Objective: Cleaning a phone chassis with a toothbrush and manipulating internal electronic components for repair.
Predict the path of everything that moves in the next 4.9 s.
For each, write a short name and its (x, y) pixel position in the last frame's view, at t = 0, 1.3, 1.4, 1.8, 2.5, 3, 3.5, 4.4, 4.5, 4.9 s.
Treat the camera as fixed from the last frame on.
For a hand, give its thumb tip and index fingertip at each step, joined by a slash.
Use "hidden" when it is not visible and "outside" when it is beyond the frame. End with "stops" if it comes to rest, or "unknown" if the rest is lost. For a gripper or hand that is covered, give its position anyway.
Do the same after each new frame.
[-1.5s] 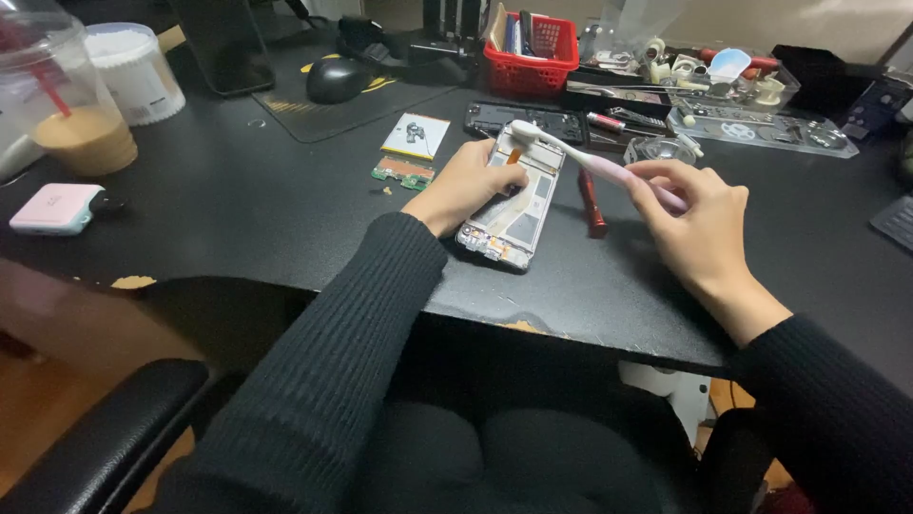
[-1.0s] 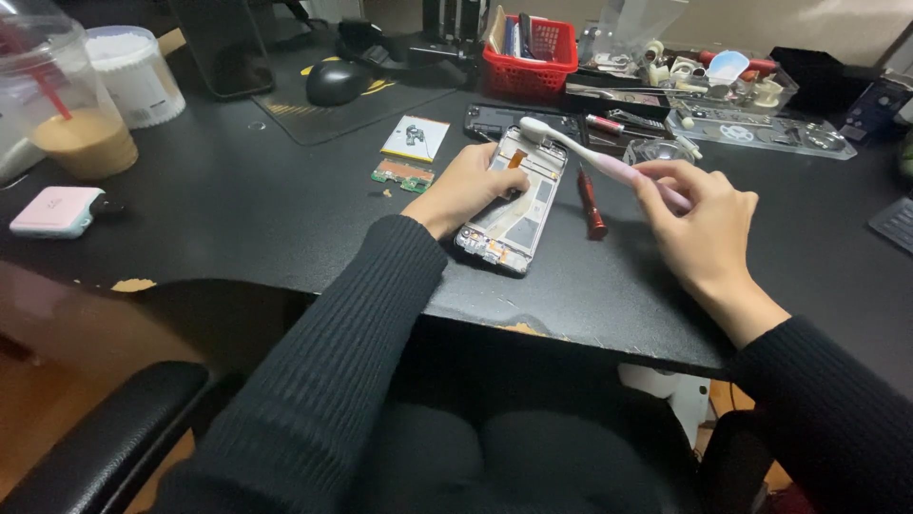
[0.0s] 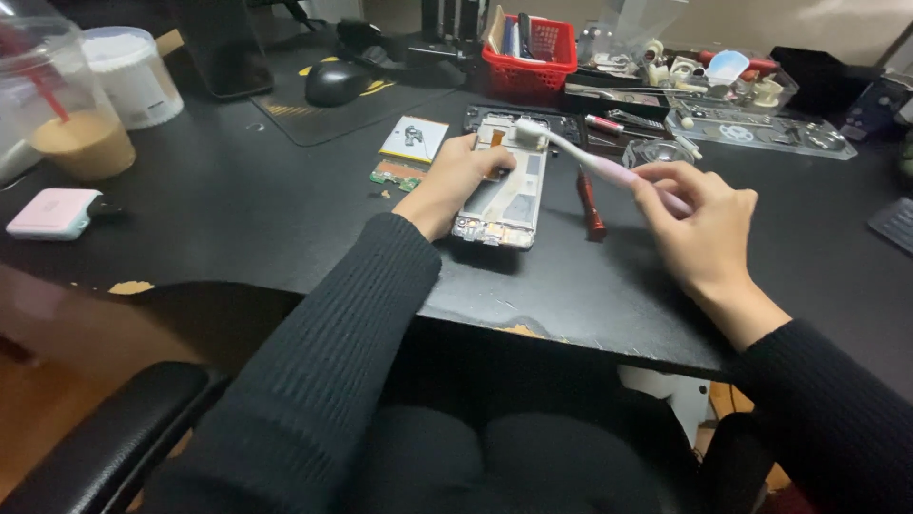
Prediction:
left hand: (513, 161)/(509, 156) (516, 166)/(514, 157) (515, 166)/(514, 157) (523, 177)/(523, 166) (512, 162)/(506, 156) (511, 157)/(505, 153) (521, 170)/(523, 160) stops

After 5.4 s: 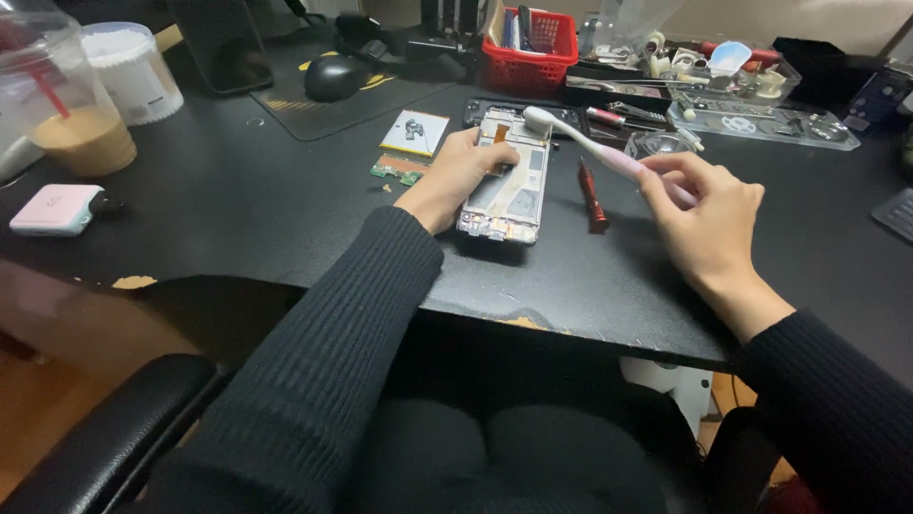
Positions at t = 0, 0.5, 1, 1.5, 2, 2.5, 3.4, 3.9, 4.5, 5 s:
open silver phone chassis: (506, 177) (506, 176) (498, 145) (509, 141) (505, 133) (505, 136) (510, 181) (511, 187) (510, 197) (509, 199)
left hand: (517, 155)/(515, 149) (516, 152)/(513, 145) (486, 120)/(486, 115) (427, 81)/(501, 97) (435, 98)/(475, 77) (443, 86)/(461, 116) (506, 119)/(517, 130) (509, 131)/(527, 145) (522, 169)/(527, 160) (525, 169)/(530, 160)

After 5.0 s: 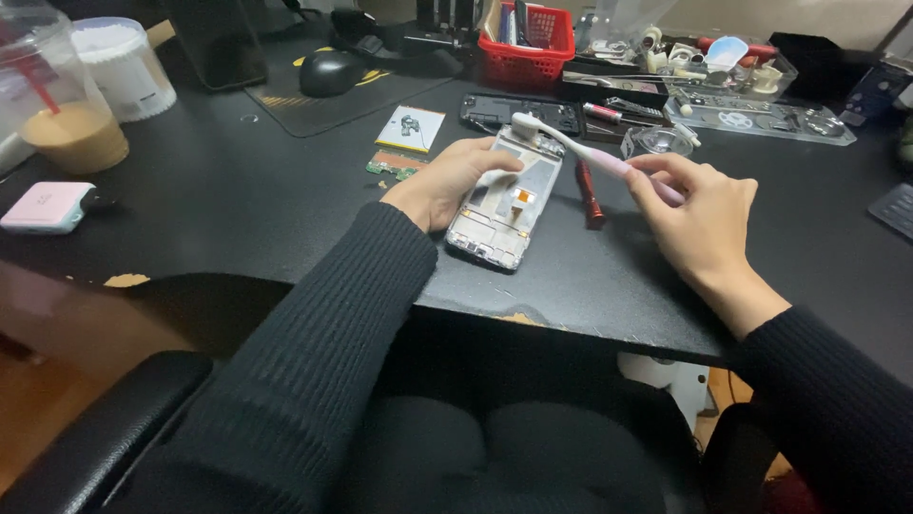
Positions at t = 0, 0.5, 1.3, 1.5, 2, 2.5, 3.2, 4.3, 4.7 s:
open silver phone chassis: (506, 196) (505, 199) (505, 198) (502, 195) (502, 191) (498, 186) (503, 193) (499, 177) (498, 176)
pink and white toothbrush: (599, 158) (598, 161) (603, 159) (599, 162) (609, 156) (621, 154) (602, 155) (609, 147) (606, 148)
left hand: (522, 166)/(527, 157) (519, 165)/(519, 160) (519, 162)/(521, 158) (516, 159)/(517, 153) (515, 154)/(505, 153) (508, 147)/(502, 146) (517, 149)/(517, 151) (497, 120)/(501, 124) (494, 115)/(508, 121)
right hand: (625, 172)/(625, 172) (627, 178)/(623, 175) (633, 174)/(629, 174) (632, 176)/(625, 176) (639, 170)/(637, 171) (652, 169)/(648, 174) (631, 171)/(627, 171) (635, 164)/(633, 165) (633, 166)/(635, 164)

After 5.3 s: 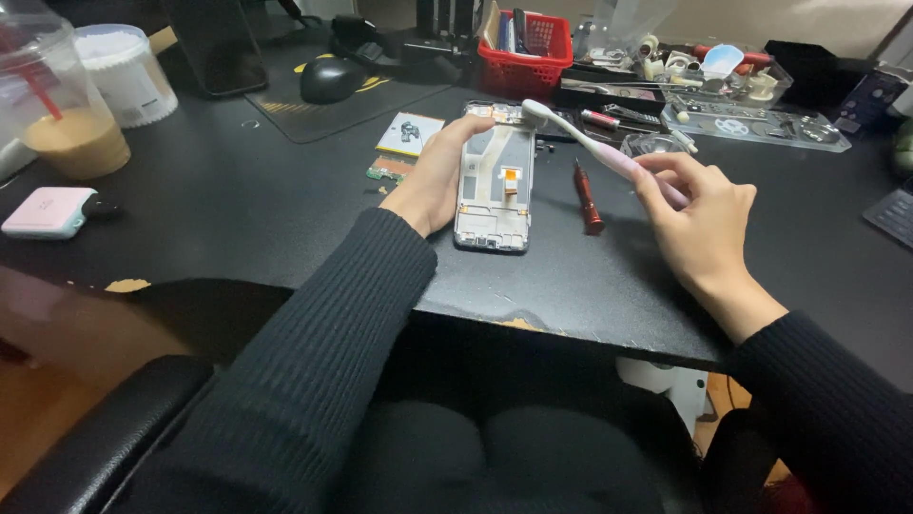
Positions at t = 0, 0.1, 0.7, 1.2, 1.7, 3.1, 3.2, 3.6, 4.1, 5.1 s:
open silver phone chassis: (496, 178) (501, 181) (499, 179) (504, 182) (508, 188) (511, 187) (515, 194) (507, 179) (502, 177) (513, 197)
left hand: (494, 118)/(506, 122) (500, 121)/(521, 128) (499, 121)/(518, 130) (506, 129)/(523, 131) (513, 133)/(535, 140) (512, 128)/(532, 142) (520, 132)/(539, 154) (500, 121)/(509, 129) (493, 118)/(514, 129) (515, 135)/(535, 146)
right hand: (634, 172)/(632, 172) (633, 169)/(633, 173) (633, 170)/(634, 173) (648, 163)/(648, 160) (640, 163)/(643, 160) (630, 174)/(629, 173) (628, 173)/(629, 171) (634, 166)/(636, 164) (642, 164)/(642, 161) (625, 179)/(623, 178)

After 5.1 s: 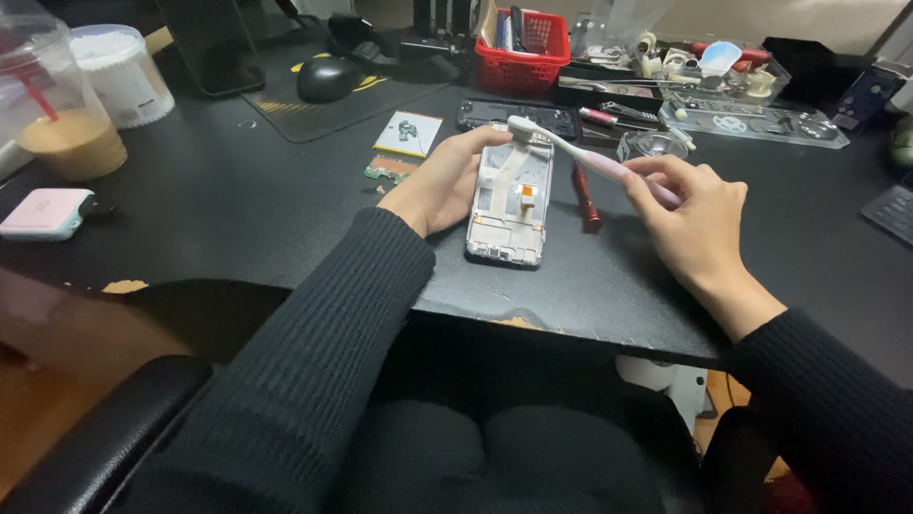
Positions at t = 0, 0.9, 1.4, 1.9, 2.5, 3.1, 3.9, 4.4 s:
open silver phone chassis: (511, 196) (499, 178) (503, 182) (504, 178) (508, 181) stops
pink and white toothbrush: (595, 160) (603, 153) (604, 154) (607, 150) (605, 150) (595, 155) (611, 146) (608, 146)
left hand: (512, 133)/(532, 144) (496, 123)/(512, 128) (502, 124)/(522, 135) (500, 121)/(522, 129) (503, 122)/(527, 134) stops
right hand: (623, 177)/(621, 176) (624, 167)/(627, 169) (631, 171)/(632, 172) (636, 168)/(634, 170) (634, 170)/(632, 170) (621, 173)/(622, 170) (641, 167)/(638, 166) (636, 166)/(636, 168)

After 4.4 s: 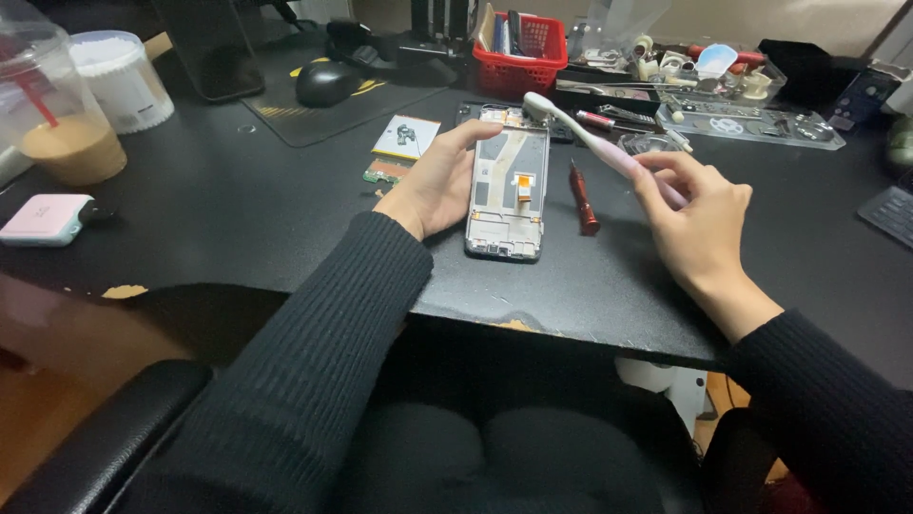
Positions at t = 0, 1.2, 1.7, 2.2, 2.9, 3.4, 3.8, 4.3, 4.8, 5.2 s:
left hand: (503, 126)/(525, 137) (486, 117)/(509, 122) (492, 119)/(515, 133) (492, 117)/(513, 132) (502, 126)/(523, 139) (505, 124)/(528, 137) (507, 126)/(530, 137) (484, 116)/(492, 121) (482, 117)/(492, 127) (471, 108)/(487, 118)

